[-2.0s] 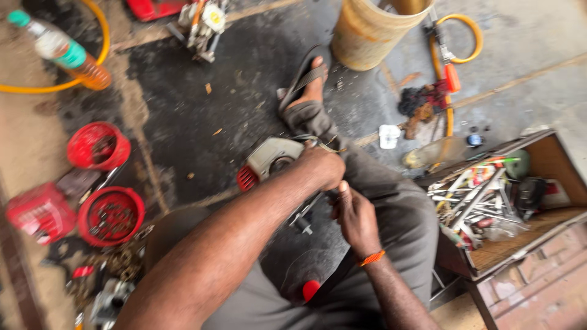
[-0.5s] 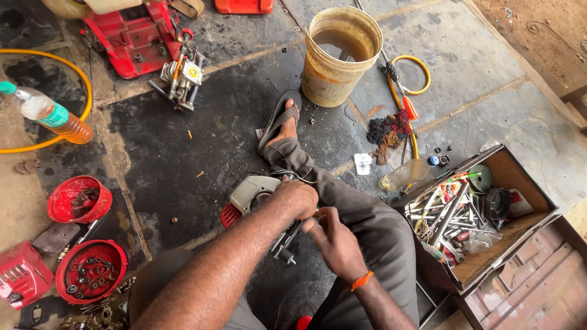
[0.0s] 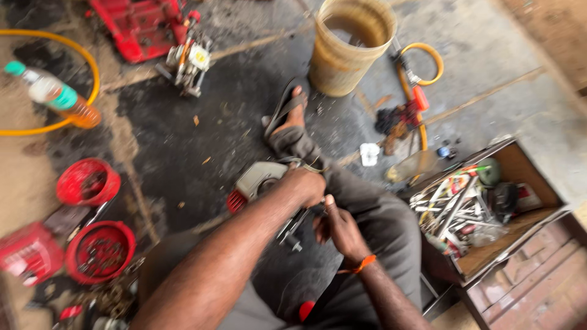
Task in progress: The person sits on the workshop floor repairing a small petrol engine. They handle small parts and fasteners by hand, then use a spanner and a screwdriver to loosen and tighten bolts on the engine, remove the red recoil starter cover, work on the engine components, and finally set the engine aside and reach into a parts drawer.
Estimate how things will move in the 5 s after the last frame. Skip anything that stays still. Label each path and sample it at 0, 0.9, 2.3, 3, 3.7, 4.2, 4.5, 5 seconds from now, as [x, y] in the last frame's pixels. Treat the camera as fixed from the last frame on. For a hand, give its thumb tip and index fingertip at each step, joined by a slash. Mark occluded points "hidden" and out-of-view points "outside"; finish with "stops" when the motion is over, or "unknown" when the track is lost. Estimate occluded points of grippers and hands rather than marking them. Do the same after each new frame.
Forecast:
small petrol engine with red cover: [266, 192] [269, 194] [268, 194] [267, 194] [272, 198] [298, 200] [298, 200] [292, 197]
long steel socket wrench: hidden [317, 201] [318, 199] [316, 199] [363, 246] [389, 271] [398, 289] [398, 289]
left hand: [313, 200]/[310, 195] [318, 202]/[308, 193] [308, 204]/[312, 199] [311, 205]/[312, 200] [310, 196]/[315, 179] [279, 209]/[251, 177] [254, 236]/[214, 205] [344, 209]/[309, 170]
right hand: [326, 197]/[312, 227] [322, 206]/[318, 227] [315, 213]/[327, 210] [306, 211]/[320, 206] [349, 220]/[357, 214] [403, 293]/[396, 289] [414, 271]/[412, 273] [388, 261]/[386, 261]

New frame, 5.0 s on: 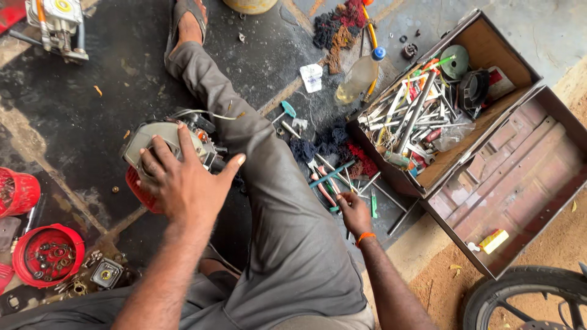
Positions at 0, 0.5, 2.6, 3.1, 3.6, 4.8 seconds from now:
small petrol engine with red cover: [165, 163] [180, 151] [162, 157] [162, 157] [162, 157] [150, 161]
silver ring spanner: hidden hidden [328, 157] [319, 124] [366, 96] [223, 186]
left hand: [237, 159]/[175, 124] [204, 205]/[191, 141] unknown
right hand: [337, 194]/[338, 194] [367, 193]/[365, 193] [330, 162]/[323, 164] [312, 148]/[306, 154] [358, 120]/[347, 124] [239, 207]/[230, 194]

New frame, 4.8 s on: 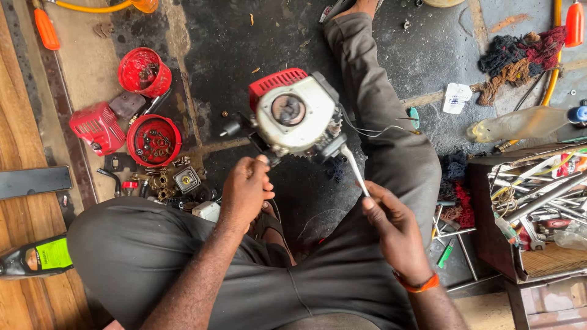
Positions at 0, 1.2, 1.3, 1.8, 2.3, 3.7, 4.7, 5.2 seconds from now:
silver ring spanner: [358, 174] [288, 186] [285, 186] [287, 182] [285, 186] [287, 181] [291, 182] [290, 176]
left hand: [266, 159]/[269, 174] [255, 145]/[266, 173] [255, 144]/[265, 175] [260, 147]/[266, 170] [258, 146]/[262, 168] [259, 148]/[260, 171] [259, 140]/[258, 151] [254, 138]/[258, 147]
right hand: [366, 203]/[358, 185] [292, 205]/[291, 184] [291, 205]/[290, 183] [293, 200]/[294, 181] [288, 208]/[290, 185] [292, 200]/[288, 176] [301, 197]/[297, 176] [301, 195]/[299, 174]

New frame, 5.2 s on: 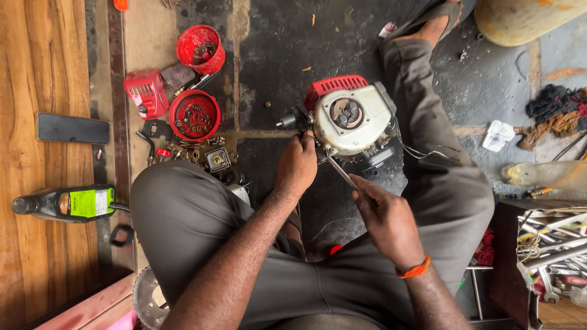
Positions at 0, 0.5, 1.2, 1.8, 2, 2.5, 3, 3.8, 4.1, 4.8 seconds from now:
silver ring spanner: [345, 176] [342, 178] [350, 177] [337, 181] [346, 176] [332, 184] [345, 179] [347, 178] [331, 183] [339, 183]
right hand: [354, 196]/[354, 176] [349, 198]/[348, 179] [355, 191]/[353, 173] [344, 202]/[341, 176] [352, 191]/[348, 174] [333, 203]/[334, 179] [349, 199]/[349, 179] [353, 198]/[350, 174] [331, 205]/[335, 178] [339, 204]/[341, 182]

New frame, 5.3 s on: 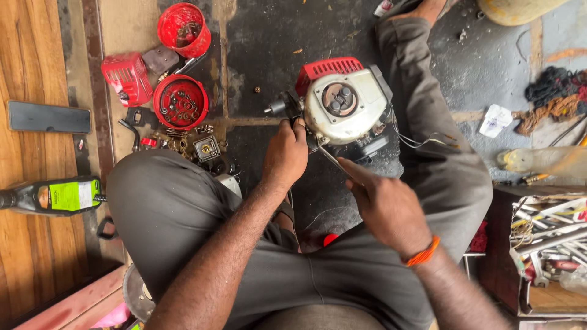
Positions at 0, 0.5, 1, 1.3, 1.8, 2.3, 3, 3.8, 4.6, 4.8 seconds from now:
small petrol engine with red cover: [342, 104] [339, 106] [342, 107] [347, 108] [377, 89] [370, 119] [360, 117] [350, 119] stops
silver ring spanner: [339, 165] [411, 165] [370, 66] [372, 72] [438, 28] [407, 68] [414, 87] [412, 208] [338, 188] [331, 186]
left hand: [301, 119]/[295, 124] [275, 73]/[255, 93] [297, 81]/[286, 110] [303, 81]/[294, 106] [346, 139]/[320, 130] [353, 184]/[333, 170] [341, 145]/[345, 163] [324, 139]/[338, 164] [315, 143]/[331, 167] [326, 149]/[335, 166]
right hand: [349, 185]/[343, 160] [407, 181]/[395, 195] [382, 63]/[385, 80] [389, 74]/[375, 86] [483, 69]/[442, 47] [433, 71]/[402, 76] [419, 103]/[419, 97] [423, 224]/[421, 214] [358, 207]/[347, 185] [348, 206]/[342, 191]

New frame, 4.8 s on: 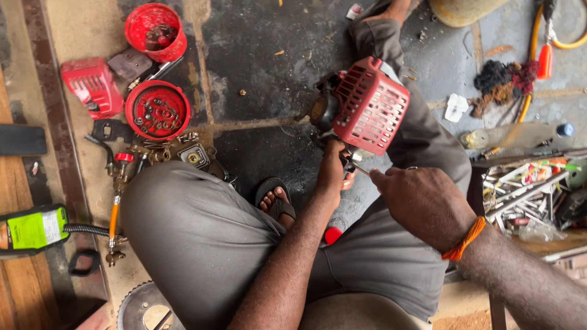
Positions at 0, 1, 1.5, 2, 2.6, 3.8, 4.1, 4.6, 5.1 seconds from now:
silver ring spanner: [367, 172] [363, 185] [376, 183] [364, 187] [378, 186] [358, 187] [380, 181] [376, 180] [365, 193]
right hand: [388, 188]/[377, 175] [357, 191]/[362, 187] [373, 187]/[378, 180] [362, 193]/[367, 187] [376, 199]/[378, 186] [351, 196]/[362, 188] [372, 183]/[377, 178] [368, 184]/[380, 178] [359, 197]/[363, 188]

